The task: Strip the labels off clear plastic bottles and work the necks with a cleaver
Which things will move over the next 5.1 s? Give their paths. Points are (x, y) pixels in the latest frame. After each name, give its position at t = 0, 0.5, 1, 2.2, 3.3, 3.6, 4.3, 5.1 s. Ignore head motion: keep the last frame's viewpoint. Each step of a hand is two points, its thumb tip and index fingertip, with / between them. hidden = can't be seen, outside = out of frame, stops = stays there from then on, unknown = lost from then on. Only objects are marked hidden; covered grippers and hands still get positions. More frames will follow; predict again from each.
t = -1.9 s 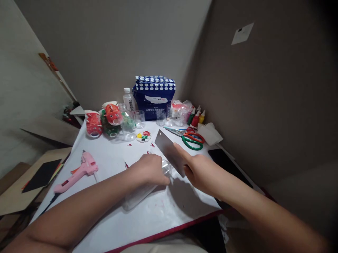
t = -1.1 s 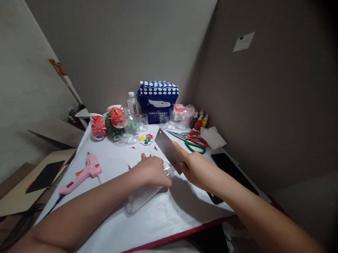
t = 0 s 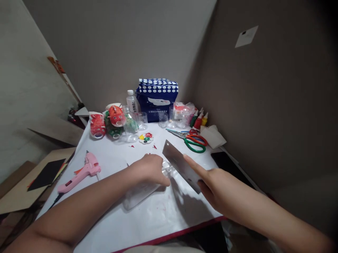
steel cleaver: (182, 165) (184, 166) (168, 151) (167, 151) (186, 171) (170, 152) (167, 148) (169, 151)
right hand: (207, 185)/(187, 156) (205, 182)/(191, 155) (187, 170)/(175, 145) (184, 168)/(170, 143) (215, 198)/(192, 163) (186, 169)/(172, 143) (183, 168)/(171, 141) (186, 171)/(172, 144)

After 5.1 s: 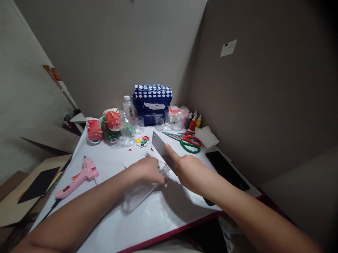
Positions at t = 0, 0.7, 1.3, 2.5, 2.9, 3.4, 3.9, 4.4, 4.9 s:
steel cleaver: (165, 152) (162, 149) (160, 147) (172, 162) (170, 159) (162, 149) (167, 155) (177, 166) (169, 156)
right hand: (181, 170)/(167, 145) (178, 166)/(166, 142) (176, 165)/(161, 141) (196, 186)/(175, 156) (191, 181)/(175, 153) (177, 167)/(166, 142) (184, 173)/(172, 148) (198, 186)/(183, 158) (187, 174)/(176, 150)

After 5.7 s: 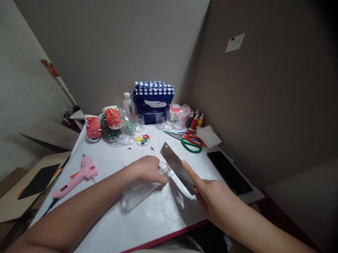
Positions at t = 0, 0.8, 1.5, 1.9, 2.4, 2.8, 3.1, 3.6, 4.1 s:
steel cleaver: (178, 167) (176, 163) (172, 159) (169, 154) (162, 145) (177, 164) (165, 148) (170, 156) (180, 168)
right hand: (201, 190)/(185, 162) (197, 188)/(181, 158) (194, 184)/(177, 155) (191, 182)/(174, 154) (180, 171)/(167, 144) (199, 187)/(183, 158) (180, 164)/(171, 141) (188, 171)/(174, 147) (203, 187)/(181, 157)

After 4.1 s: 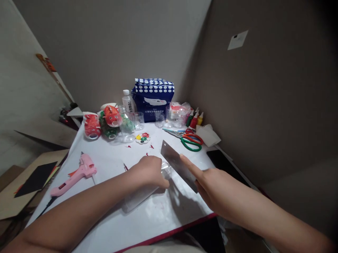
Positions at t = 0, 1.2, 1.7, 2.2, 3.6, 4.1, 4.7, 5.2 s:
steel cleaver: (180, 166) (181, 164) (171, 155) (174, 159) (178, 163) (176, 164) (172, 159) (164, 148)
left hand: (166, 184)/(159, 173) (173, 185)/(159, 175) (167, 183)/(158, 175) (167, 181)/(159, 173) (172, 176)/(157, 170) (170, 181)/(158, 172) stops
right hand: (203, 185)/(182, 155) (202, 181)/(184, 153) (188, 171)/(174, 146) (194, 178)/(177, 151) (198, 182)/(186, 155) (203, 189)/(181, 158) (197, 184)/(177, 155) (183, 168)/(169, 143)

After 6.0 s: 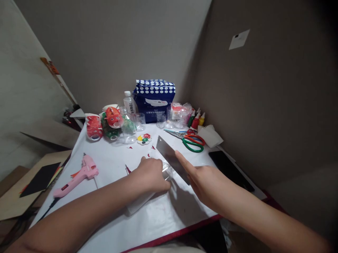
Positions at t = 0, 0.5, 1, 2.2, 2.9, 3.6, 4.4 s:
steel cleaver: (173, 159) (161, 146) (172, 157) (177, 162) (176, 160) (170, 154) (162, 146)
right hand: (196, 181)/(177, 152) (179, 162)/(166, 139) (191, 174)/(174, 148) (200, 182)/(180, 154) (197, 177)/(178, 151) (189, 171)/(175, 147) (180, 163)/(167, 140)

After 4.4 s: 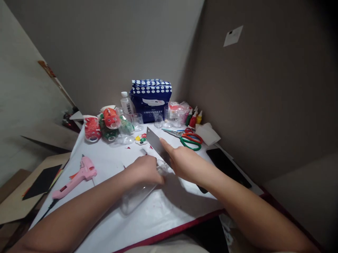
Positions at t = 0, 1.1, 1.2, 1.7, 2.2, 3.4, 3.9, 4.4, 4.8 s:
steel cleaver: (158, 145) (171, 158) (162, 148) (179, 166) (179, 167) (178, 165) (162, 146) (164, 149) (177, 164)
right hand: (176, 162)/(163, 140) (191, 176)/(175, 149) (182, 168)/(167, 143) (202, 185)/(182, 156) (204, 188)/(182, 157) (199, 184)/(182, 157) (179, 160)/(169, 138) (181, 166)/(170, 143) (199, 183)/(180, 156)

